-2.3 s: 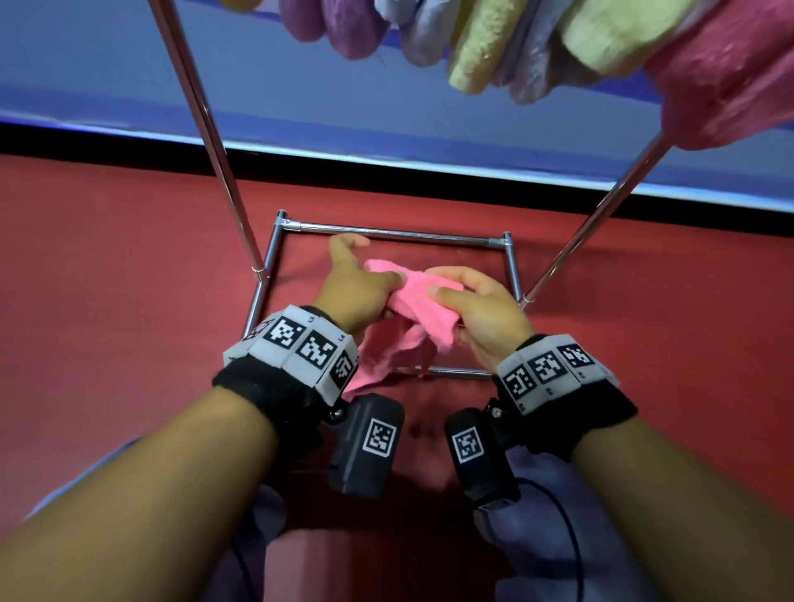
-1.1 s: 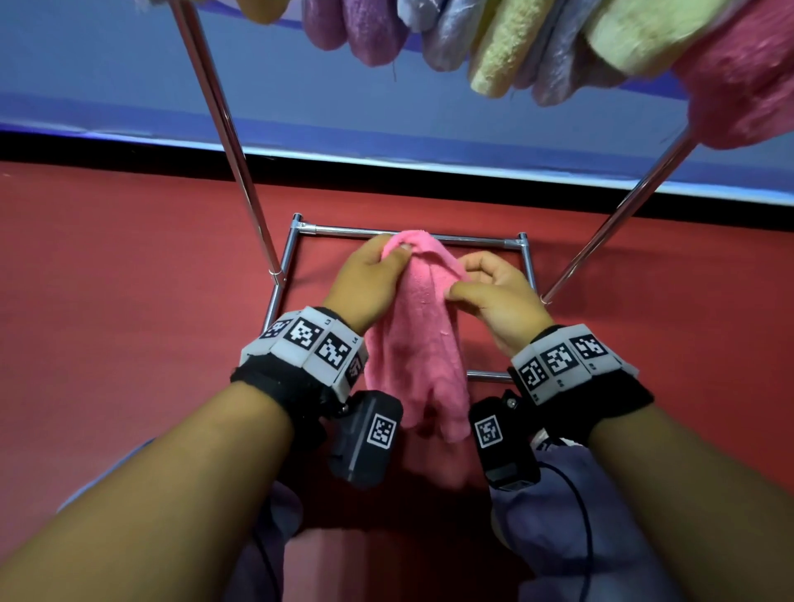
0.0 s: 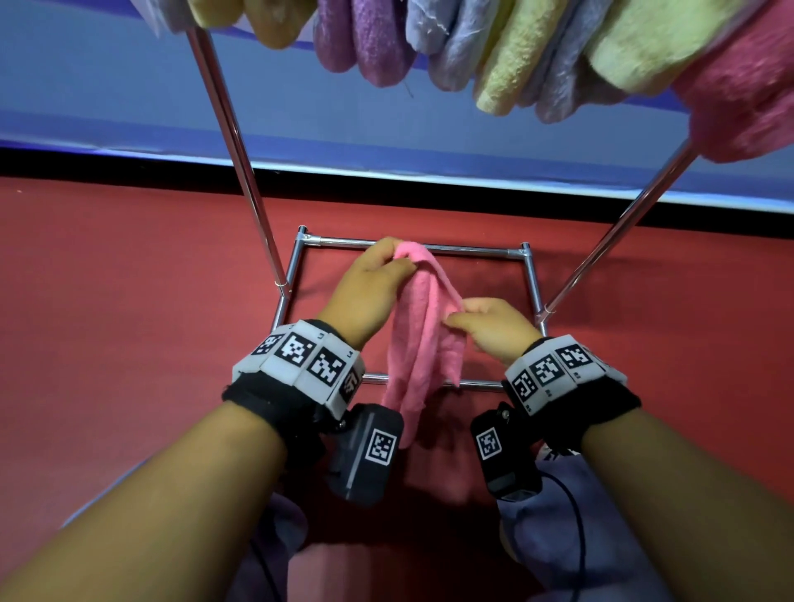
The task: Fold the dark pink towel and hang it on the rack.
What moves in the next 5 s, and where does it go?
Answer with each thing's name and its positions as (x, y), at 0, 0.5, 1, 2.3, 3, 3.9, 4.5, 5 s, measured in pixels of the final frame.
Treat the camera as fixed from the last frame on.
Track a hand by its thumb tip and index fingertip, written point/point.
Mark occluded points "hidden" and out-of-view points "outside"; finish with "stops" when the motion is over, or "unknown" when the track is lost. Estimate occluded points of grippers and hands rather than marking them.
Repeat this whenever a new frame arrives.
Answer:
dark pink towel: (422, 333) (420, 370) (415, 345) (426, 350) (432, 357) (415, 333) (424, 368) (478, 385)
left hand: (411, 263)/(426, 261) (432, 313)/(424, 288) (411, 272)/(417, 274) (415, 259)/(419, 283) (426, 303)/(426, 300) (385, 267)/(386, 261) (351, 274)/(356, 276) (313, 152)/(299, 175)
right hand: (443, 320)/(436, 322) (420, 303)/(420, 291) (435, 304)/(428, 297) (422, 282)/(421, 289) (430, 281)/(437, 291) (475, 280)/(467, 294) (539, 338)/(518, 338) (651, 283)/(622, 303)

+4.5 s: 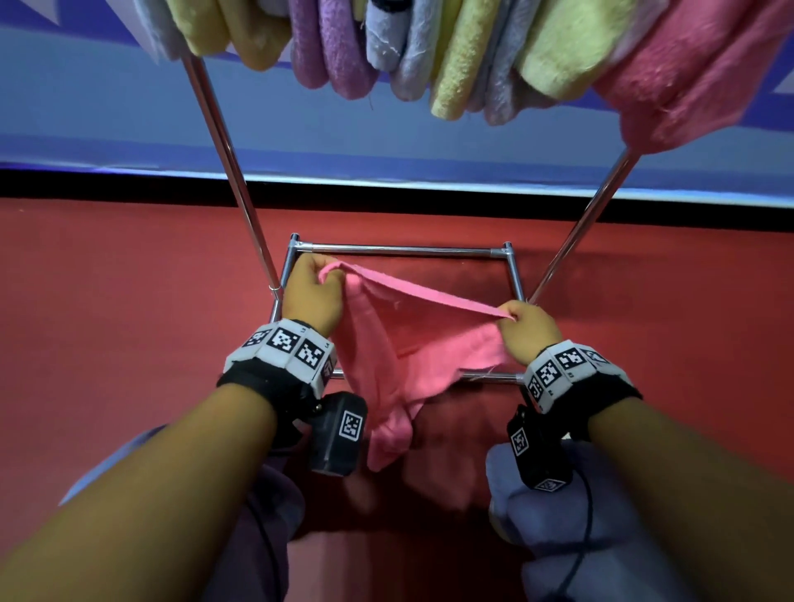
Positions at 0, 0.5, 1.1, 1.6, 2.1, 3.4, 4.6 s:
dark pink towel: (403, 350) (436, 345) (381, 392) (503, 262) (527, 337) (466, 467) (707, 310)
left hand: (333, 267)/(337, 266) (286, 152)/(275, 169) outside outside outside (490, 49)/outside (459, 89)/(461, 53)
right hand: (508, 319)/(489, 321) (579, 254)/(562, 275) outside outside outside outside unknown

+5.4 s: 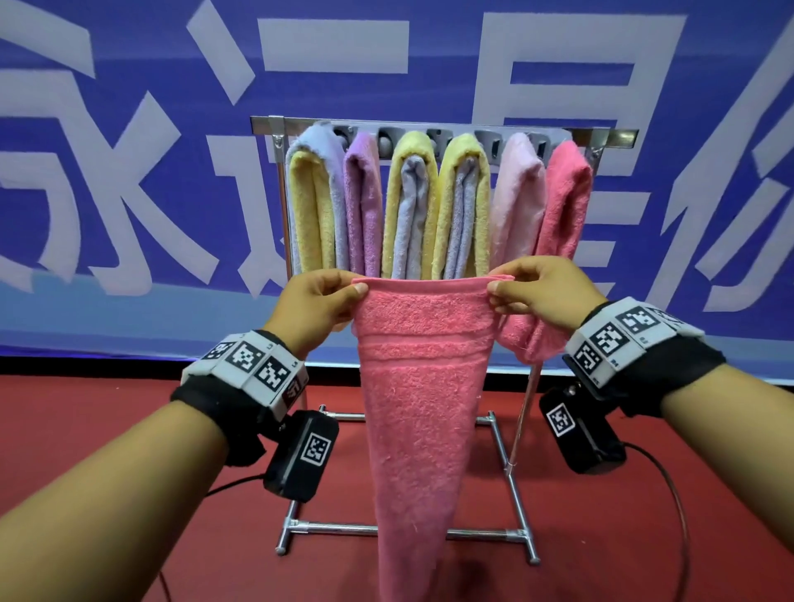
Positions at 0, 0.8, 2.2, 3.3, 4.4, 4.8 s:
dark pink towel: (419, 416) (416, 445) (427, 441) (414, 440) (420, 426) (413, 410)
left hand: (363, 288)/(370, 292) (378, 318)/(367, 319) (408, 363)/(421, 348) (410, 350)/(398, 327) (414, 301)/(434, 303) (386, 282)/(405, 298)
right hand: (491, 289)/(484, 281) (467, 312)/(479, 332) (445, 352)/(426, 338) (449, 334)/(432, 325) (459, 296)/(444, 298) (419, 356)/(418, 359)

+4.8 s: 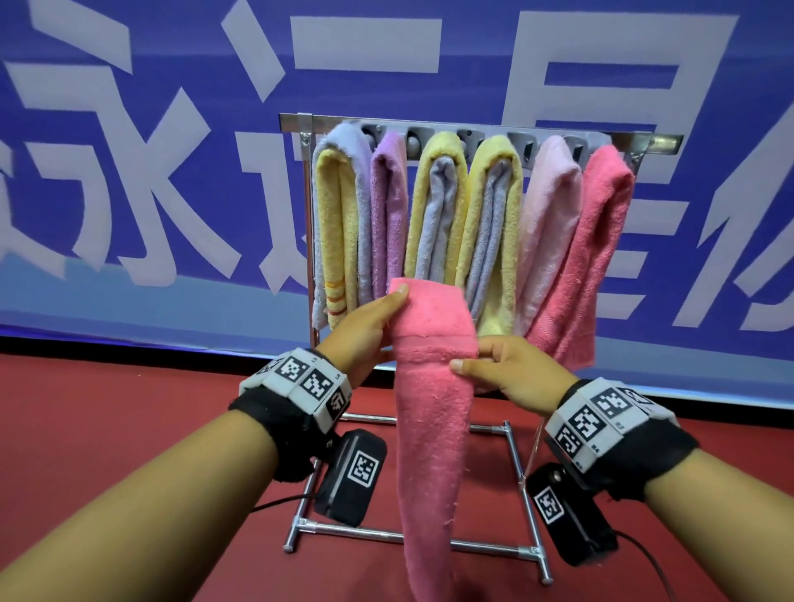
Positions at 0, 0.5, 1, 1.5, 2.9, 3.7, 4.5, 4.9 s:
dark pink towel: (433, 422) (459, 420) (449, 439) (432, 440) (432, 435) (437, 426) (458, 428) (444, 416)
left hand: (411, 287)/(430, 304) (445, 367)/(452, 378) (440, 334)/(462, 340) (417, 332)/(436, 335) (412, 322)/(433, 329) (414, 360)/(432, 378) (408, 328)/(423, 337) (422, 315)/(442, 318)
right hand: (441, 365)/(440, 369) (475, 322)/(463, 307) (478, 375)/(463, 370) (464, 375)/(473, 367) (462, 356)/(468, 367) (459, 322)/(441, 327) (486, 358)/(475, 353) (486, 357)/(480, 355)

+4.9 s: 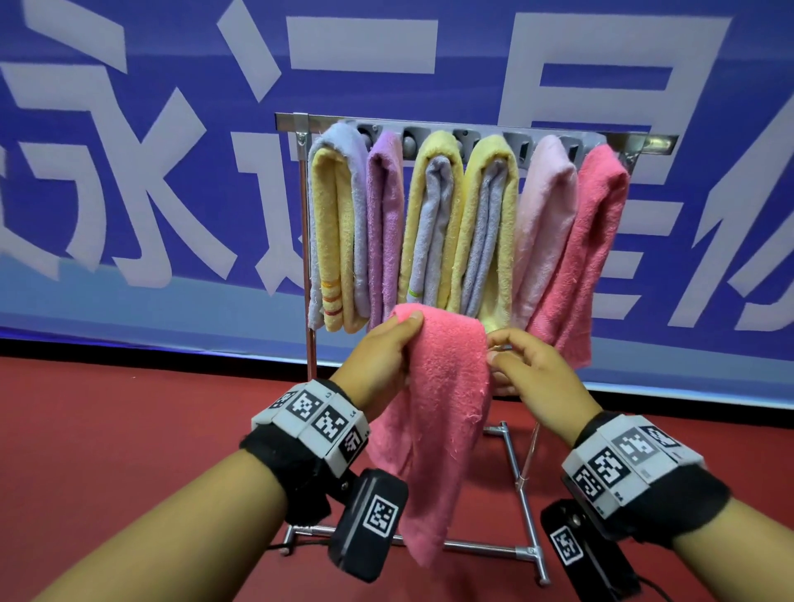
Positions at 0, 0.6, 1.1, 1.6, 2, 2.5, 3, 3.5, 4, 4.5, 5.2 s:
dark pink towel: (440, 416) (436, 426) (426, 426) (424, 438) (443, 424) (424, 440) (422, 416) (437, 426) (422, 409) (427, 422) (423, 428)
left hand: (418, 314)/(438, 317) (426, 332)/(431, 325) (422, 326)/(435, 322) (406, 324)/(424, 347) (423, 346)/(444, 360) (415, 330)/(432, 343) (411, 326)/(424, 333) (396, 312)/(410, 320) (407, 306)/(427, 313) (404, 307)/(416, 307) (412, 324)/(424, 327)
right hand: (483, 356)/(476, 354) (466, 352)/(470, 358) (461, 350)/(464, 355) (426, 350)/(416, 355) (464, 331)/(443, 327) (451, 393)/(443, 382) (459, 390)/(454, 371) (485, 368)/(479, 368) (454, 382)/(459, 380) (459, 378)/(471, 383) (447, 369)/(433, 363)

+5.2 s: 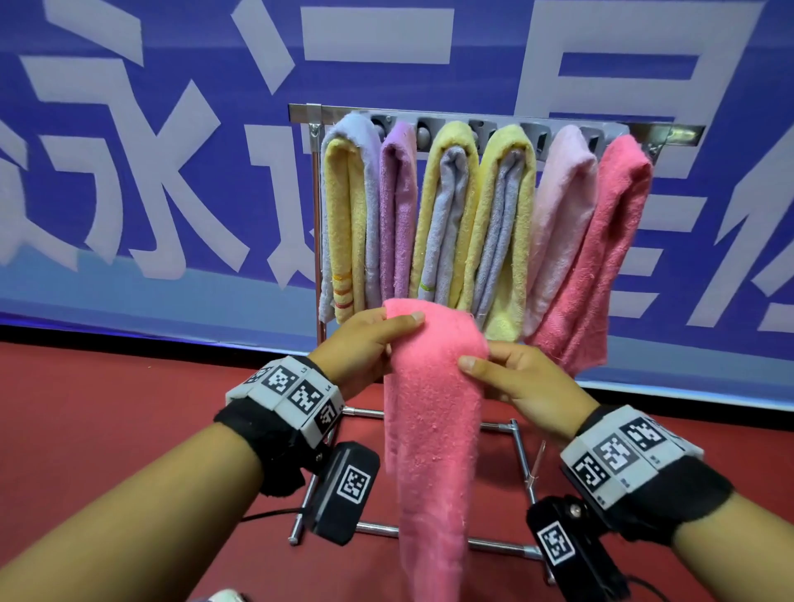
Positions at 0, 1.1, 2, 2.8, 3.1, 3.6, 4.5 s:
dark pink towel: (434, 422) (444, 376) (444, 284) (458, 328) (484, 317) (534, 374) (517, 365)
left hand: (424, 317)/(437, 321) (446, 276)/(462, 268) (440, 157)/(456, 151) (462, 356)/(460, 323) (461, 428)/(465, 405) (464, 250)/(482, 244) (500, 265)/(503, 280)
right hand: (460, 363)/(446, 357) (459, 389)/(453, 376) (463, 423)/(449, 379) (470, 212)/(455, 208) (514, 187)/(494, 178) (503, 258)/(502, 270) (534, 288)/(519, 284)

